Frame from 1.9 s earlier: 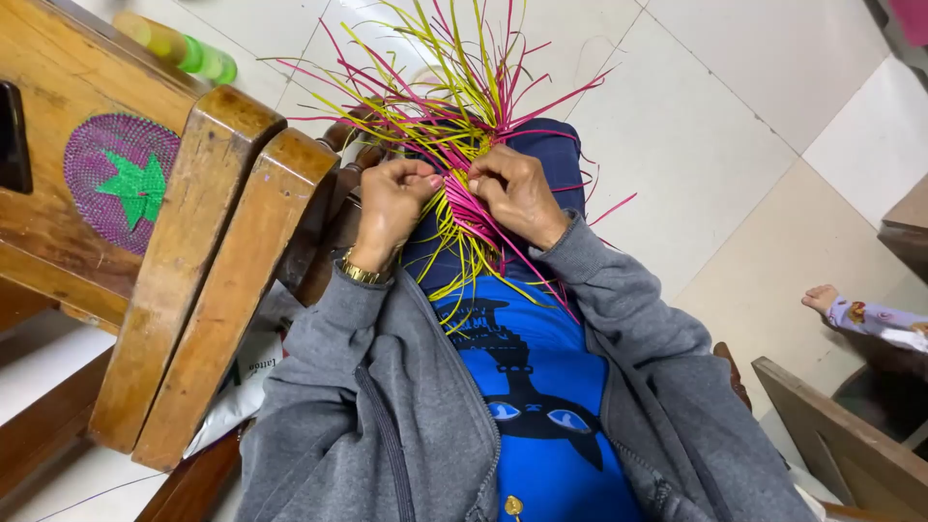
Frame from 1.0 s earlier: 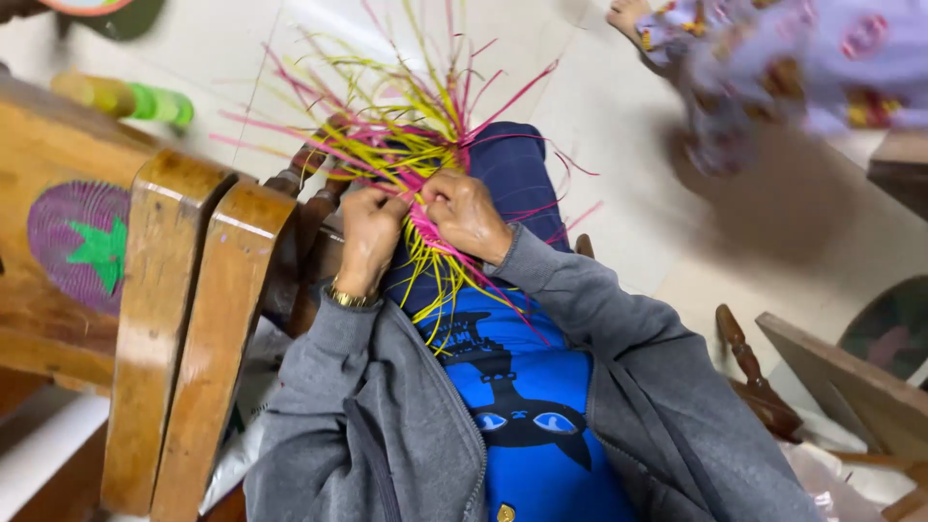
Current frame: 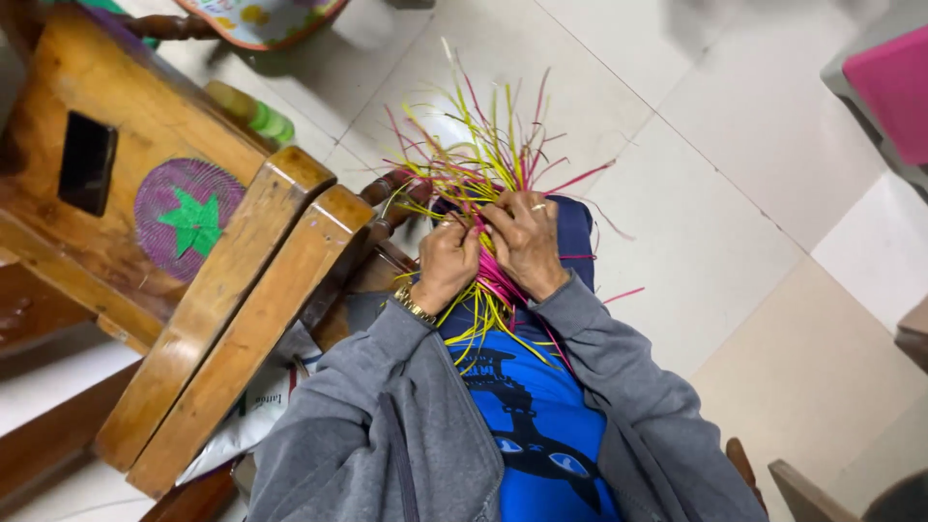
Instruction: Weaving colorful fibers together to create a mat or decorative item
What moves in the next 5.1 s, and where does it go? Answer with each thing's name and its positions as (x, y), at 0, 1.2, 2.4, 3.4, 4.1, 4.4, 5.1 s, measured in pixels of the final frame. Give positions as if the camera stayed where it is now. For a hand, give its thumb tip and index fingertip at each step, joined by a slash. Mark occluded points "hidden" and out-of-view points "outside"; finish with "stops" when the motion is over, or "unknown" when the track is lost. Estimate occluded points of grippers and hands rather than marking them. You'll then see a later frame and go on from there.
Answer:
left hand: (475, 228)/(472, 236) (470, 225)/(468, 229) (466, 230)/(467, 237) (458, 225)/(466, 215) (457, 228)/(464, 228) (454, 232)/(458, 232) (465, 236)/(467, 233)
right hand: (487, 227)/(483, 216) (466, 247)/(463, 240) (544, 211)/(557, 174) (481, 240)/(474, 237) (482, 239)/(477, 236) (483, 240)/(478, 237) (481, 239)/(474, 224)

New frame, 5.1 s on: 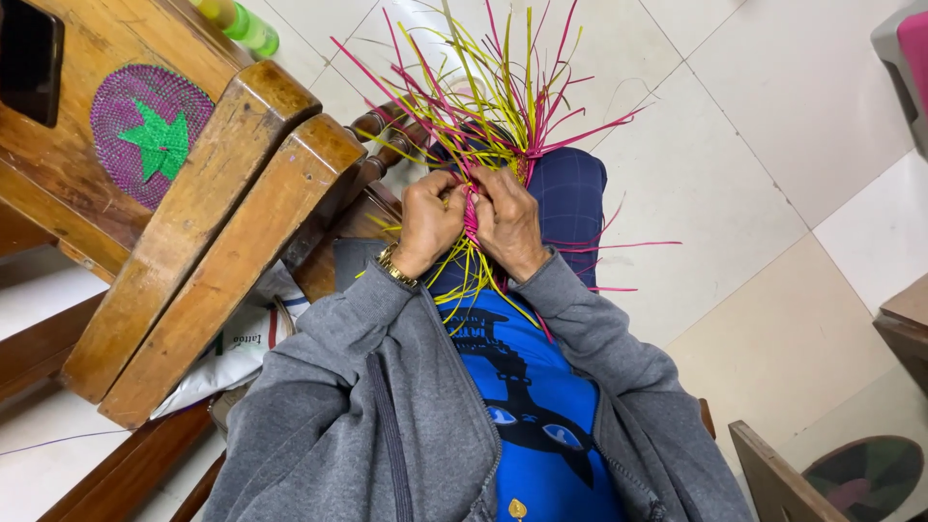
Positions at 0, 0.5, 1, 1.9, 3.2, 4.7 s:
right hand: (479, 193)/(472, 175) (468, 208)/(467, 207) (486, 194)/(482, 203) (482, 196)/(485, 194) (477, 192)/(470, 182) (469, 199)/(465, 196)

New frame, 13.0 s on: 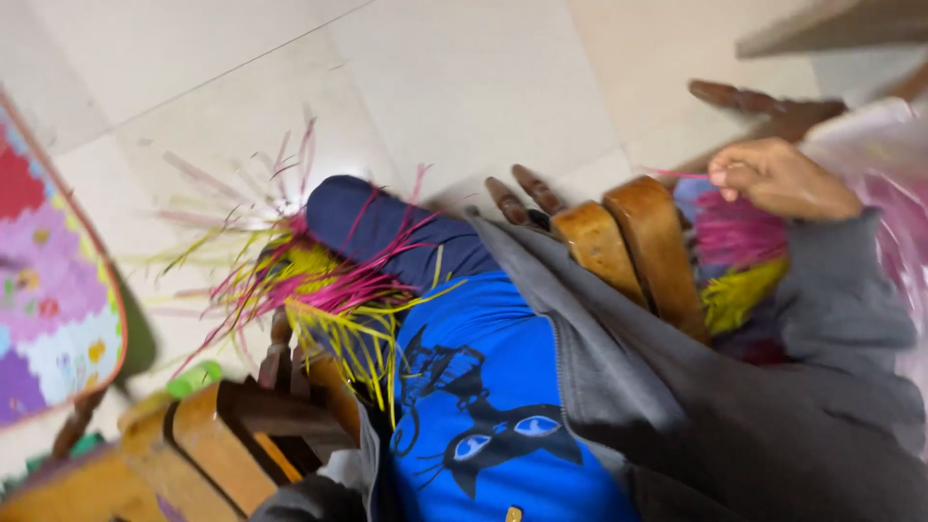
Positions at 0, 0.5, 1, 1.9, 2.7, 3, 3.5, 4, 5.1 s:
pink and yellow fiber weaving: (304, 278) (304, 278) (304, 278) (304, 278) (304, 278) (304, 278) (304, 278) (304, 278) (279, 288)
single pink fiber strip: (684, 175) (313, 273) (267, 323) (313, 244) (285, 278) (290, 229) (11, 283) (203, 338) hidden
right hand: (718, 166)/(721, 187) (344, 243)/(344, 252) (276, 334)/(274, 328) (346, 48)/(341, 44) (278, 202)/(271, 207) (332, 72)/(328, 75) (260, 285)/(262, 285) (281, 251)/(282, 253) (292, 302)/(298, 306)

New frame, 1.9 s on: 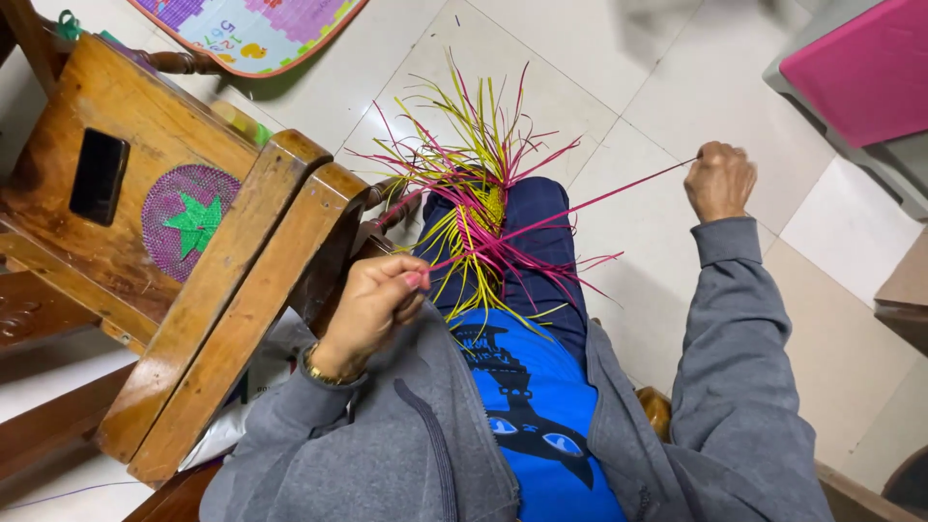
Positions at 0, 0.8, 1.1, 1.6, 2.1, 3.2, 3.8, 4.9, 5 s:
pink and yellow fiber weaving: (471, 207) (471, 207) (471, 207) (471, 207) (471, 207) (471, 195) stops
single pink fiber strip: (558, 215) (531, 208) (553, 190) (458, 24) (474, 174) hidden hidden hidden hidden
left hand: (423, 275)/(437, 278) (483, 258)/(494, 260) (439, 242)/(448, 247) (489, 186)/(489, 184) (413, 166)/(429, 182) (457, 202)/(458, 209) stops
right hand: (695, 163)/(697, 158) (572, 172)/(565, 169) (662, 159)/(658, 157) (511, 191)/(508, 193) (529, 191)/(528, 193) (473, 216)/(472, 222) (470, 172)/(471, 167) (460, 218)/(447, 212) (458, 215)/(452, 210)

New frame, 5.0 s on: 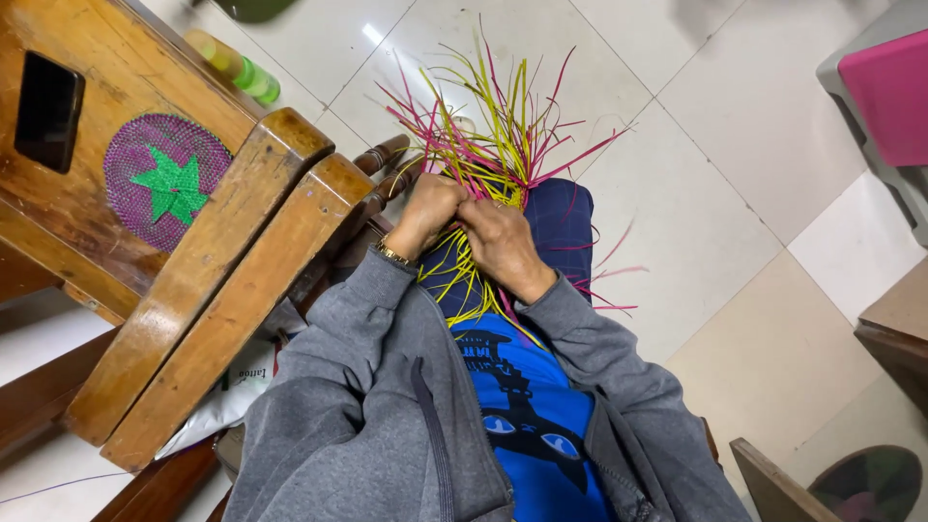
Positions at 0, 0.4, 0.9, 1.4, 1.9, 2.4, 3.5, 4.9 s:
left hand: (466, 197)/(469, 204) (470, 200)/(471, 213) (462, 195)/(469, 203) (452, 190)/(463, 185) (455, 217)/(457, 219) (468, 216)/(466, 208) (469, 215)/(467, 208) (472, 209)/(478, 208)
right hand: (469, 224)/(463, 219) (591, 193)/(602, 182) (484, 217)/(478, 209) (489, 219)/(481, 214) (484, 220)/(483, 219) (478, 219)/(481, 222) (483, 216)/(482, 220) (479, 196)/(480, 205)

